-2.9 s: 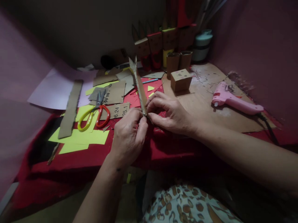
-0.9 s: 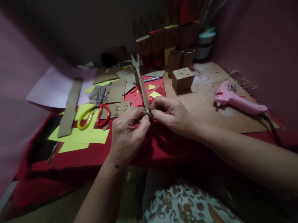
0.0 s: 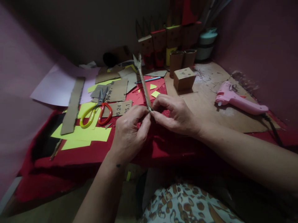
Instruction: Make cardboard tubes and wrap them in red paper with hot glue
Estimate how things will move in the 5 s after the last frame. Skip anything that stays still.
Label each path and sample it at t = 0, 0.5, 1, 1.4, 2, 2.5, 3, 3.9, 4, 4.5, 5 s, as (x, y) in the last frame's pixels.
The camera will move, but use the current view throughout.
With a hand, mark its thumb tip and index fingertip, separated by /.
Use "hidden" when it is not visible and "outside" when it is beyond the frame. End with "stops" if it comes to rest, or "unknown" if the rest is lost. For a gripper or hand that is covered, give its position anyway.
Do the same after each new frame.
long corrugated cardboard strip: (144, 86) (145, 86) (145, 86) (144, 85) (145, 84) (143, 83) (127, 90) (150, 101) (154, 98) (137, 121) (148, 120)
left hand: (148, 115)/(153, 120) (150, 115)/(153, 121) (149, 115)/(153, 120) (150, 116)/(153, 119) (155, 116)/(157, 111) (156, 118)/(159, 113) (159, 123)/(159, 108) (159, 124)/(169, 86) (166, 114)/(170, 85) (192, 71)/(192, 81) (191, 62)/(178, 73)
right hand: (154, 114)/(157, 116) (155, 112)/(158, 116) (154, 113)/(158, 116) (155, 112)/(159, 115) (152, 93)/(153, 96) (155, 98)/(158, 96) (164, 81)/(146, 96) (171, 73)/(159, 88) (175, 67)/(162, 82) (188, 52)/(175, 67) (177, 62)/(168, 68)

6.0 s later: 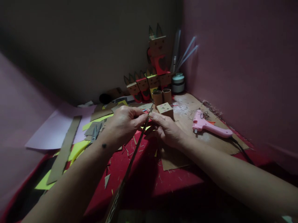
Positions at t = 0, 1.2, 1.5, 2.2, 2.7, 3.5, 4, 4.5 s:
long corrugated cardboard strip: (132, 162) (133, 160) (134, 158) (136, 154) (135, 150) stops
left hand: (150, 116)/(148, 125) (150, 113)/(151, 111) (151, 115)/(149, 114) (149, 121)/(147, 121) (147, 126)/(144, 127) (143, 127)/(142, 128) stops
right hand: (149, 114)/(143, 116) (147, 116)/(142, 118) (146, 118)/(150, 116) (144, 125)/(150, 122) (141, 130)/(149, 128) (143, 128)/(146, 127) (142, 128)/(146, 130) (142, 127)/(147, 130)

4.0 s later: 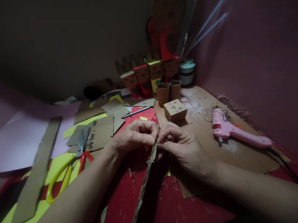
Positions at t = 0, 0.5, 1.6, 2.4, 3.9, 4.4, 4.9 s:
long corrugated cardboard strip: (144, 184) (143, 184) (145, 186) (145, 182) (118, 215) hidden (131, 183)
left hand: (156, 142)/(154, 142) (155, 141)/(152, 140) (155, 146)/(153, 144) (156, 139)/(153, 139) (148, 172)/(149, 162) (125, 187)/(139, 165) (176, 202)/(161, 206)
right hand: (154, 144)/(160, 146) (155, 144)/(161, 147) (155, 144)/(160, 150) (155, 145)/(158, 145) (165, 139)/(173, 136) (212, 201)/(203, 186) (190, 222)/(180, 217)

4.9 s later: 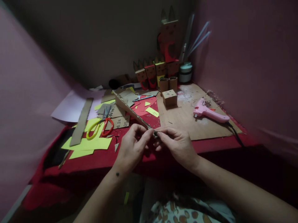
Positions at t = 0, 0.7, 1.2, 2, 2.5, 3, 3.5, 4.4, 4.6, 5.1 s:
long corrugated cardboard strip: (133, 114) (133, 116) (135, 114) (134, 114) (134, 113) (134, 108) (140, 104) (147, 103) (147, 100) (143, 105)
left hand: (153, 128)/(146, 134) (154, 139)/(150, 141) (155, 137)/(150, 139) (152, 139)/(148, 142) (149, 140)/(148, 145) (151, 141)/(150, 149) (159, 142)/(158, 146) (155, 142)/(151, 147) (151, 142)/(148, 149) (154, 145)/(154, 150)
right hand: (156, 133)/(154, 136) (154, 136)/(153, 138) (155, 133)/(155, 138) (155, 136)/(154, 140) (152, 138)/(153, 139) (157, 138)/(158, 141) (162, 141)/(164, 140) (157, 141)/(157, 145) (155, 143)/(156, 147) (153, 145)/(156, 146)

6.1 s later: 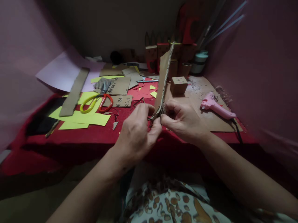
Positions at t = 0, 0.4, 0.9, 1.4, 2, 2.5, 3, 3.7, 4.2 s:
long corrugated cardboard strip: (163, 82) (142, 65) (130, 92) (139, 90) (141, 91) (140, 87) (144, 92) (141, 93) (138, 93)
left hand: (155, 118)/(155, 116) (151, 126)/(150, 124) (141, 122)/(142, 125) (145, 121)/(145, 125) (142, 118)/(141, 123) (143, 123)/(146, 113) (143, 119)/(149, 114) (145, 120)/(151, 113) (148, 118)/(152, 107)
right hand: (163, 115)/(169, 119) (153, 120)/(160, 125) (143, 120)/(149, 118) (147, 123)/(148, 123) (150, 122)/(151, 118) (145, 119)/(144, 114) (147, 121)/(148, 111) (147, 120)/(149, 111) (150, 126)/(149, 114)

